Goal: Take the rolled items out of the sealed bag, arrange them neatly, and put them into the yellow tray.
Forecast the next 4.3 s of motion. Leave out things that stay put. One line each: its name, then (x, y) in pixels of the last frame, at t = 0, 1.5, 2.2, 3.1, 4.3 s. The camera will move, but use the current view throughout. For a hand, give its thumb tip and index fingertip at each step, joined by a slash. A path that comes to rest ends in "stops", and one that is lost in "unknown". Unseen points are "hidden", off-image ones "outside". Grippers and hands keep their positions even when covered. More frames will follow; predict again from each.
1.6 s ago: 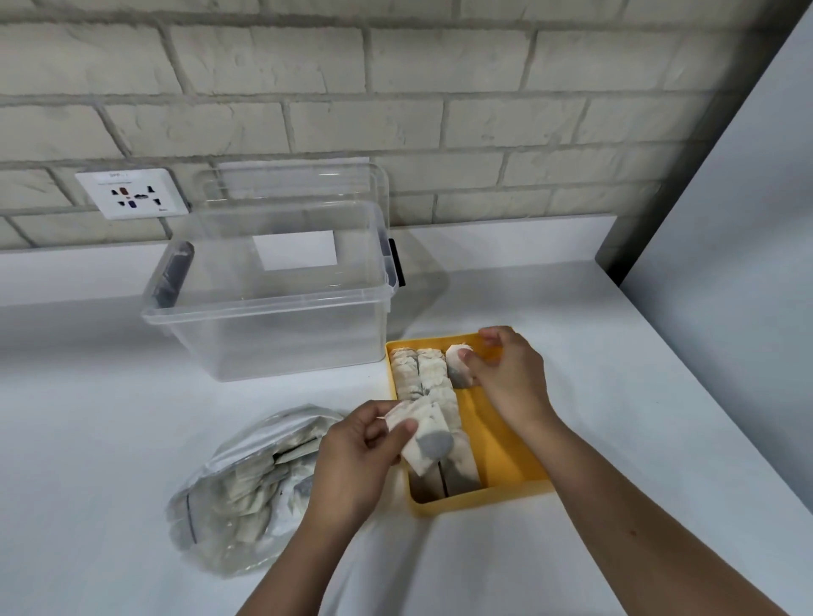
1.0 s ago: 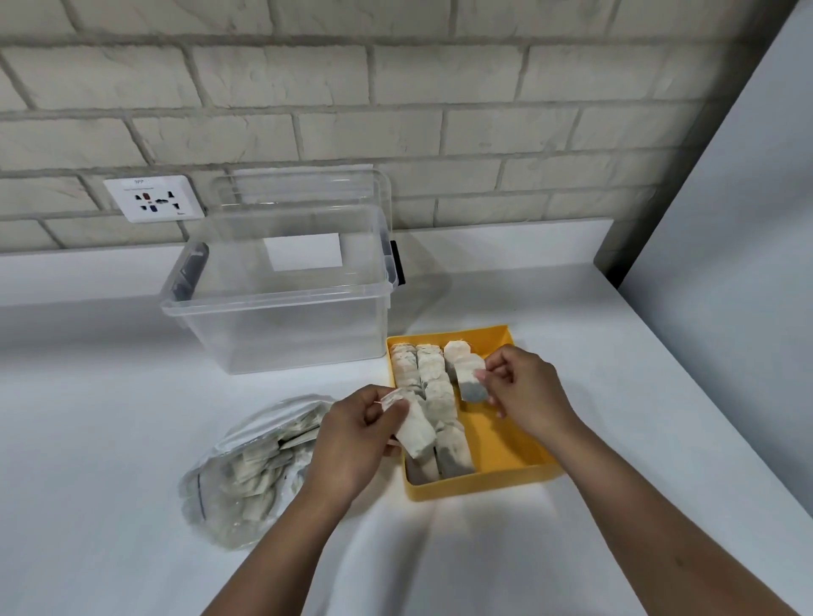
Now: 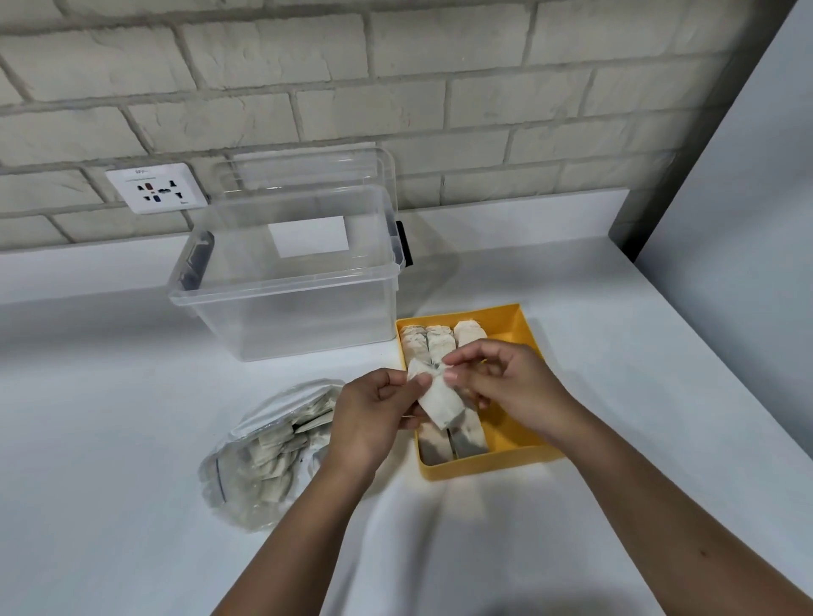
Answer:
white tea bag: (441, 400) (496, 373) (469, 349) (468, 344) hidden
white tea bag: (422, 381) (432, 387) (432, 392) (479, 379) (471, 363)
left hand: (426, 376)/(424, 387) (415, 375)/(430, 381) (411, 377)/(428, 384) (417, 382)/(405, 362) (282, 428)/(292, 420)
right hand: (444, 376)/(446, 364) (494, 368)/(502, 364) (467, 343)/(478, 330) (483, 374)/(492, 376) (353, 451)/(350, 437)

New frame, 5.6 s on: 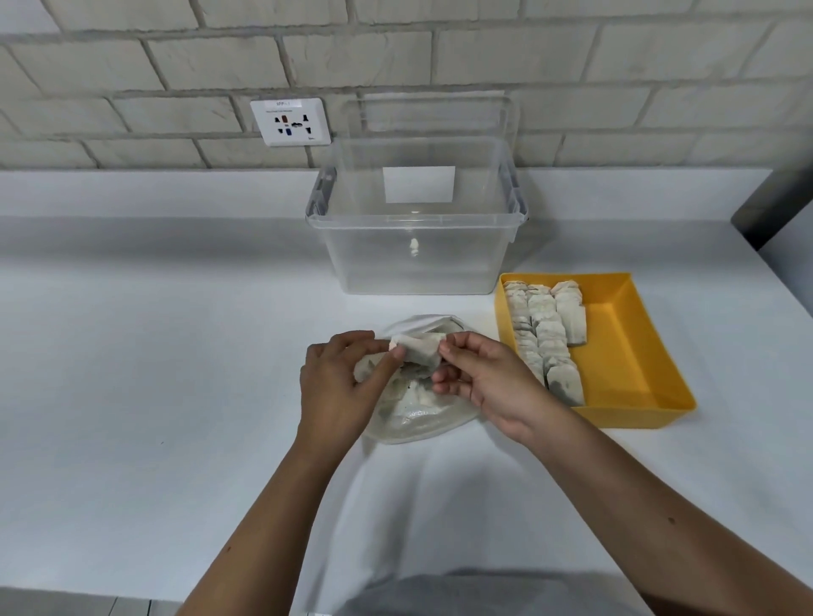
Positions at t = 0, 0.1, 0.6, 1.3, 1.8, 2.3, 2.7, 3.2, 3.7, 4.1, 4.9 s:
white tea bag: (418, 348) (417, 348) (364, 344) (407, 370) (410, 367) hidden hidden hidden hidden hidden hidden
white tea bag: hidden hidden (388, 363) (421, 357) (420, 367) (391, 363) (392, 364) (397, 355) (407, 370) (411, 378) hidden
white tea bag: hidden hidden hidden hidden hidden hidden hidden (431, 378) (425, 351) (419, 357) (386, 353)
left hand: (400, 350)/(395, 348) (405, 348)/(396, 345) (347, 331)/(353, 337) (397, 350)/(408, 358) (403, 346)/(403, 350) (377, 334)/(376, 344) (379, 335)/(377, 344) (388, 334)/(390, 342) (395, 337)/(405, 338) (405, 341)/(407, 337) (375, 332)/(379, 326)
right hand: (438, 347)/(438, 347) (434, 345)/(434, 347) (397, 365)/(390, 349) (442, 368)/(436, 355) (442, 382)/(432, 364) (419, 400)/(419, 376) (423, 390)/(421, 389) (429, 371)/(429, 371) (425, 334)/(421, 338) (417, 334)/(416, 337) (422, 343)/(427, 343)

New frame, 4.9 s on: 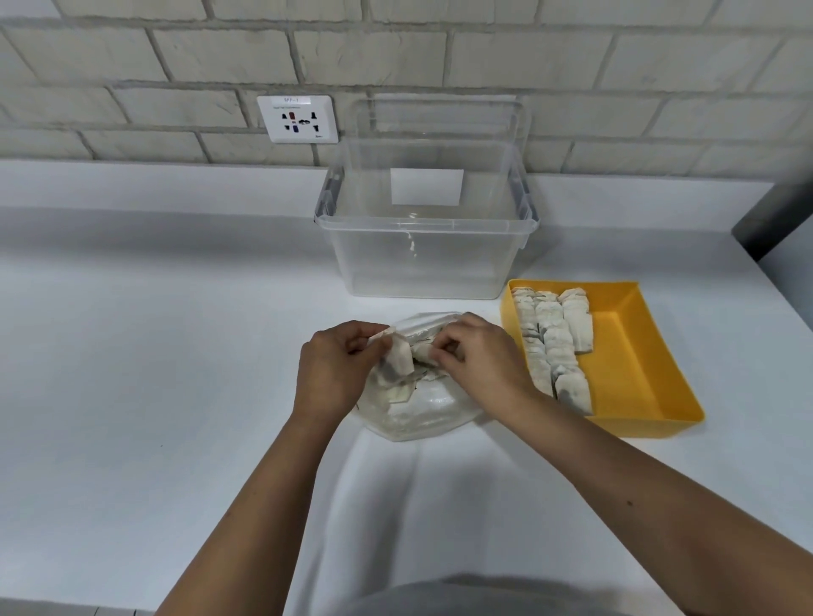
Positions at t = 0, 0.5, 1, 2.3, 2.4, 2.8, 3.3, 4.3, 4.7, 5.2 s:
white tea bag: hidden hidden hidden hidden hidden (569, 357) (563, 358) (611, 389) (588, 360) hidden
white tea bag: (395, 358) (485, 339) (555, 370) (574, 348) (574, 348) (602, 358) (580, 351) (598, 349) hidden hidden
white tea bag: (426, 352) (579, 317) (591, 351) hidden hidden hidden hidden hidden hidden hidden
left hand: (385, 337)/(389, 330) (478, 318)/(483, 313) (553, 348)/(556, 344) (570, 336)/(567, 318) (567, 340)/(564, 322) (559, 344)/(561, 327) (554, 345)/(555, 327) (561, 347)/(561, 334) (557, 349)/(549, 341) (569, 340)/(561, 333)
right hand: (431, 349)/(436, 349) (591, 317)/(597, 319) (603, 344)/(605, 344) (589, 334)/(591, 341) (591, 335)/(597, 342) (614, 346)/(619, 350) (601, 336)/(604, 332) (609, 372)/(620, 375) (601, 339)/(607, 342) (576, 351)/(582, 339)

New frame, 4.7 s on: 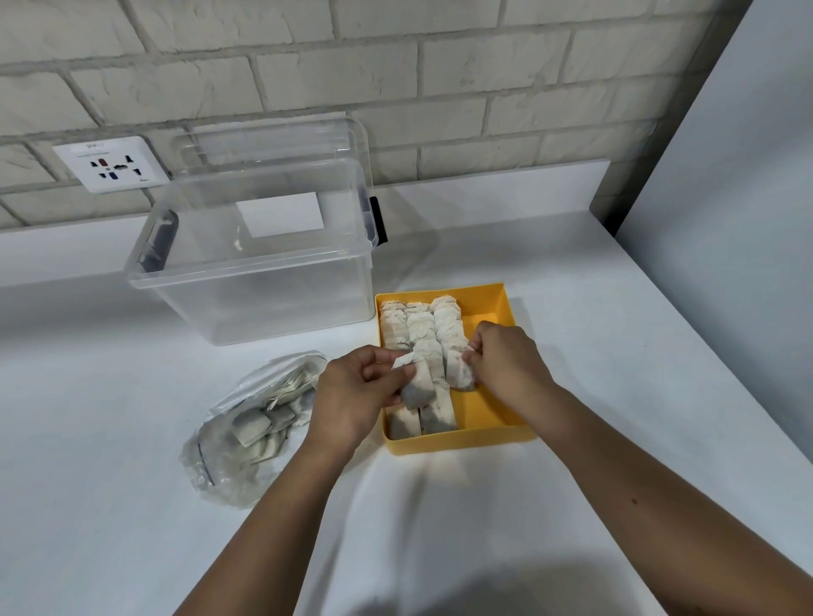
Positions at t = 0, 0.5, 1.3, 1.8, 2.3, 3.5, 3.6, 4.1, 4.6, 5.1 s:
white tea bag: (415, 381) (422, 373) (463, 375) (459, 376) hidden (445, 382) stops
white tea bag: hidden hidden hidden hidden hidden (278, 424) (278, 423) (247, 404) (247, 410) (219, 409)
left hand: (412, 369)/(404, 362) (419, 359)/(410, 352) (386, 373)/(376, 350) (387, 372)/(378, 348) (256, 380)/(261, 360) (259, 442)/(257, 422) (275, 439)/(263, 425) (230, 413)/(233, 405) (258, 428)/(255, 401) (207, 402)/(215, 405)
right hand: (466, 344)/(475, 344) (427, 368)/(436, 352) (467, 377)/(472, 369) (460, 367)/(478, 346) (362, 382)/(370, 359) (296, 424)/(286, 407) (303, 415)/(288, 403) (272, 400)/(278, 406) (270, 392)/(274, 395) (269, 461)/(263, 434)

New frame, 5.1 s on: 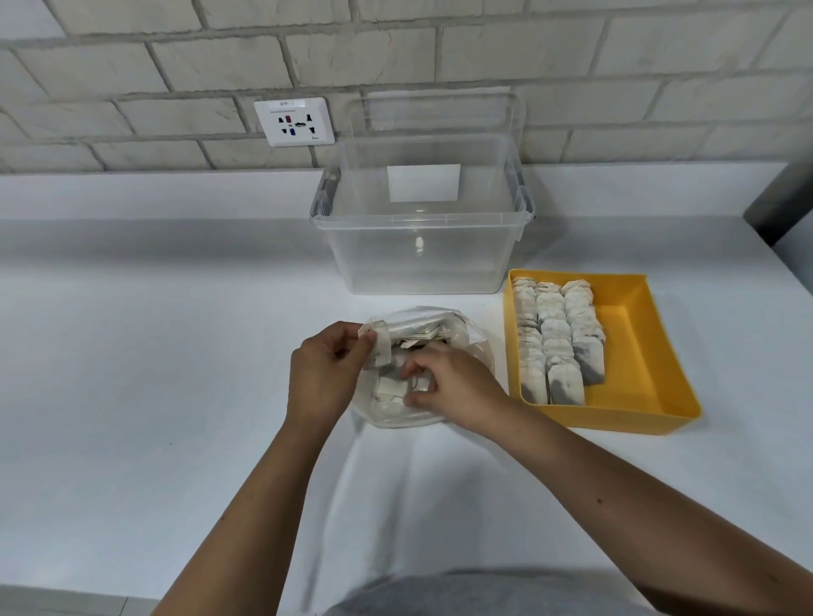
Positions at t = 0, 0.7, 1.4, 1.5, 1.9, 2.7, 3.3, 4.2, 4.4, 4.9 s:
white tea bag: hidden hidden (400, 354) (396, 356) (381, 348) hidden hidden hidden hidden hidden
white tea bag: hidden hidden hidden hidden hidden (398, 348) (377, 346) (380, 333) (419, 335) (560, 341)
white tea bag: hidden hidden hidden hidden hidden hidden hidden (424, 355) (484, 345) (628, 366)
left hand: (368, 334)/(373, 338) (361, 330)/(370, 337) (380, 340)/(395, 356) (386, 343)/(392, 355) (367, 340)/(377, 345) (376, 347)/(391, 358) (363, 330)/(365, 333) (358, 317)/(370, 323) (396, 314)/(407, 322) (543, 322)/(548, 337)
right hand: (405, 398)/(401, 374) (393, 380)/(397, 368) (411, 369)/(423, 366) (408, 363)/(419, 362) (409, 371)/(400, 350) (414, 360)/(412, 355) (410, 380)/(401, 362) (426, 354)/(440, 352) (487, 340)/(497, 337) (625, 358)/(634, 355)

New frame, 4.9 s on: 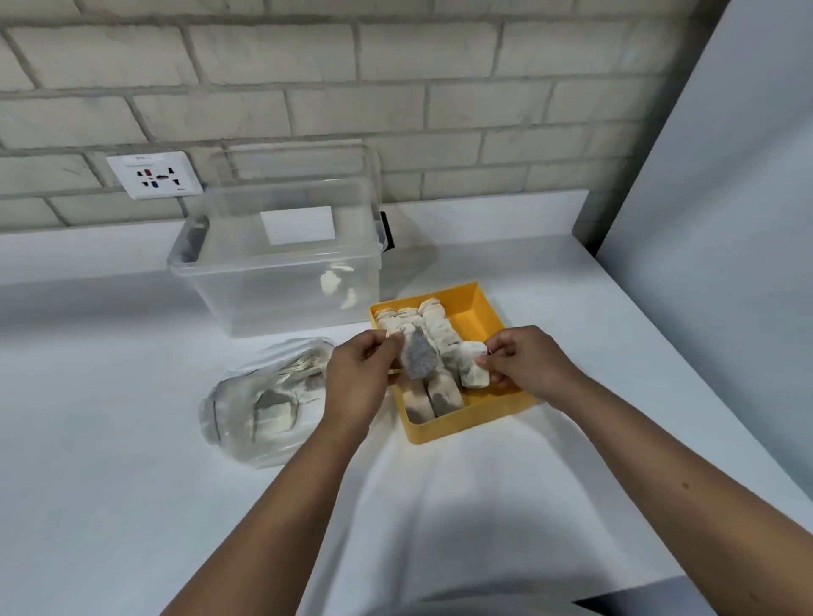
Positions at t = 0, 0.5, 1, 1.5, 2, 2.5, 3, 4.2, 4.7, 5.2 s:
white tea bag: hidden hidden hidden hidden hidden hidden hidden (418, 349) (424, 347) (467, 381)
white tea bag: hidden hidden hidden hidden hidden (428, 339) (420, 345) (466, 387) (464, 387) hidden
white tea bag: (415, 352) (421, 350) (421, 351) (437, 346) (439, 349) (462, 334) (461, 387) hidden hidden hidden
left hand: (398, 337)/(405, 349) (408, 327)/(410, 343) (412, 331)/(413, 346) (414, 331)/(422, 336) (422, 333)/(427, 338) (411, 332)/(417, 338) (400, 337)/(408, 343) (405, 339)/(410, 345) (412, 337)/(416, 343) (387, 352)/(387, 343)
right hand: (478, 359)/(484, 356) (463, 364)/(470, 362) (450, 333)/(455, 325) (446, 334)/(449, 337) (443, 332)/(442, 314) (469, 316)/(471, 317) (463, 375)/(467, 375) (469, 376)/(473, 376) (458, 336)/(459, 317) (474, 371)/(482, 373)

